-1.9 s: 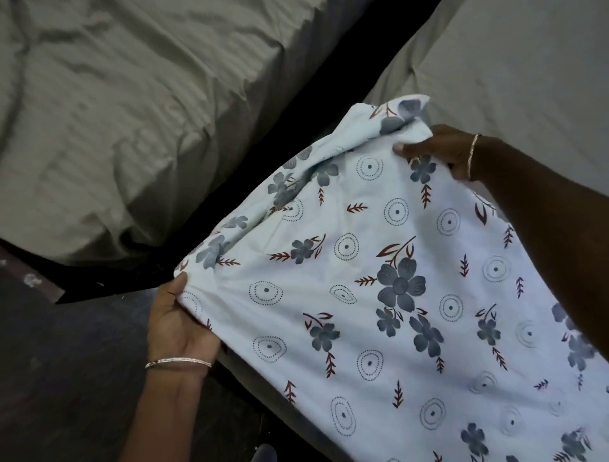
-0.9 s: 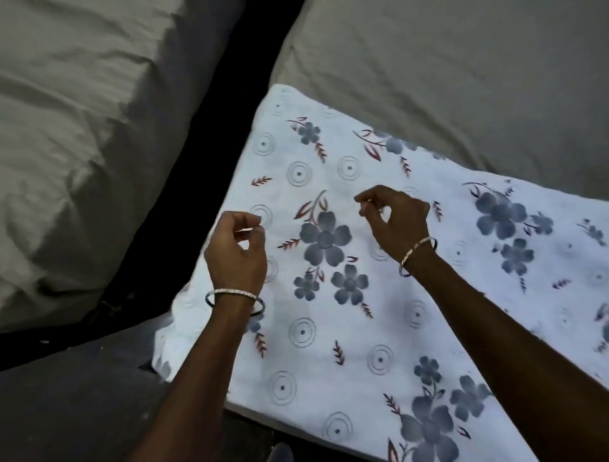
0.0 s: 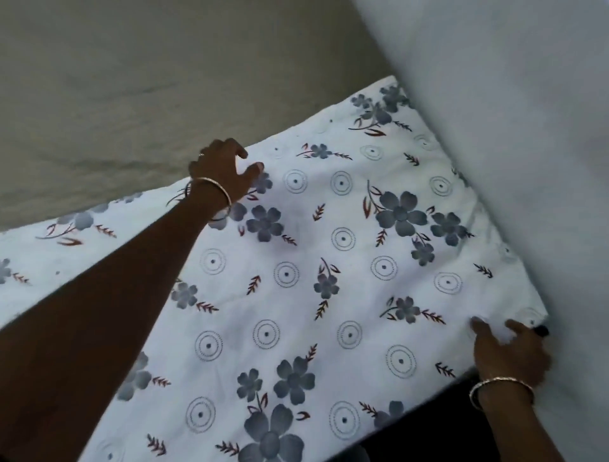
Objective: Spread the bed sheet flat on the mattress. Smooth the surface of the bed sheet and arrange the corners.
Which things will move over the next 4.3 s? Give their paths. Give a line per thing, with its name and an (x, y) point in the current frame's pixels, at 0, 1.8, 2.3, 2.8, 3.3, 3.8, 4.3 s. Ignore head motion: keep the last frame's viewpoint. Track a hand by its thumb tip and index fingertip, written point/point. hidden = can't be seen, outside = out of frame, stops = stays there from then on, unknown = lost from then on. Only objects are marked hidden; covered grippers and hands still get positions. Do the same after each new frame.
white floral bed sheet: (224, 310) (309, 206) (327, 237) (299, 228) (296, 226) (294, 225) (291, 215)
left hand: (264, 165)/(246, 157) (421, 58)/(424, 62) (409, 79)/(399, 79) (372, 98)/(363, 95) (366, 78)/(365, 72) (357, 119)/(340, 118) (340, 102)/(329, 108)

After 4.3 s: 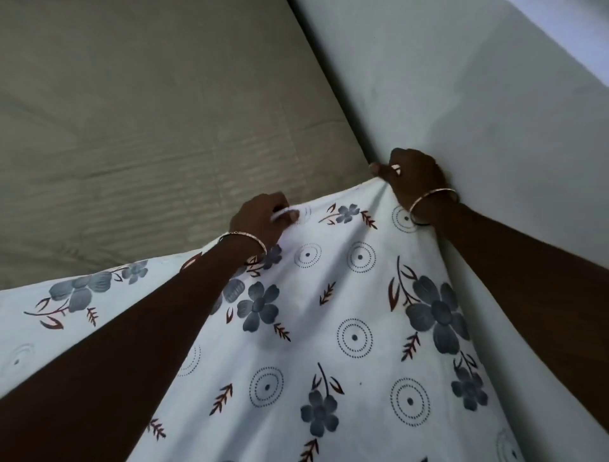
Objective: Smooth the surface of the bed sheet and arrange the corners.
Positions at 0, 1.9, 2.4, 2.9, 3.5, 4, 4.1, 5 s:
white floral bed sheet: (195, 367) hidden (197, 376) (222, 399) (209, 385) (208, 389) (210, 390) (221, 386)

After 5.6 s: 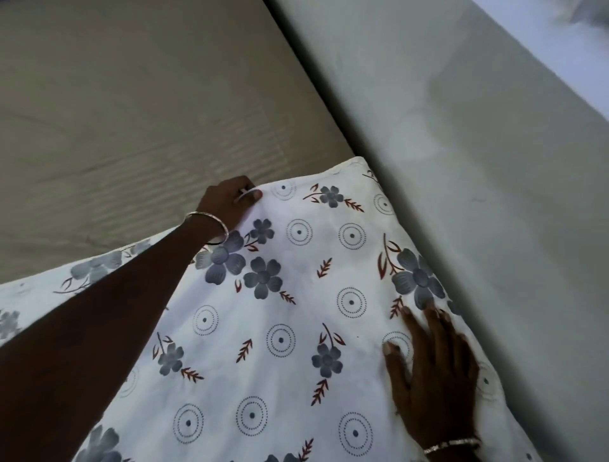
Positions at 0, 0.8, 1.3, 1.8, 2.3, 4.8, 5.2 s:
white floral bed sheet: (176, 357) (182, 366) (185, 365) (185, 363) (175, 366) (90, 409) (56, 461)
left hand: (262, 192)/(252, 197) (166, 208)/(173, 214) (126, 248)/(115, 254) (75, 265)/(60, 276) (13, 272)/(2, 284) outside outside
right hand: (391, 348)/(408, 315) (253, 197)/(255, 194) (250, 200)/(268, 203) (241, 190)/(263, 198) (109, 245)/(135, 244) outside outside

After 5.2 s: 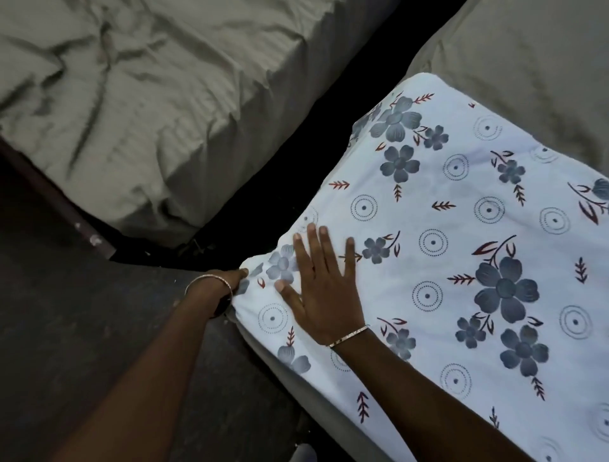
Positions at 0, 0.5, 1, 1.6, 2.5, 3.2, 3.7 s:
white floral bed sheet: (595, 371) (597, 359) outside outside outside stops
left hand: (251, 266)/(242, 283) (185, 255)/(197, 270) (262, 315)/(262, 326) (323, 364)/(321, 357) outside outside outside
right hand: (281, 278)/(302, 235) (305, 384)/(305, 337) (330, 398)/(319, 357) outside/(424, 413) outside outside outside

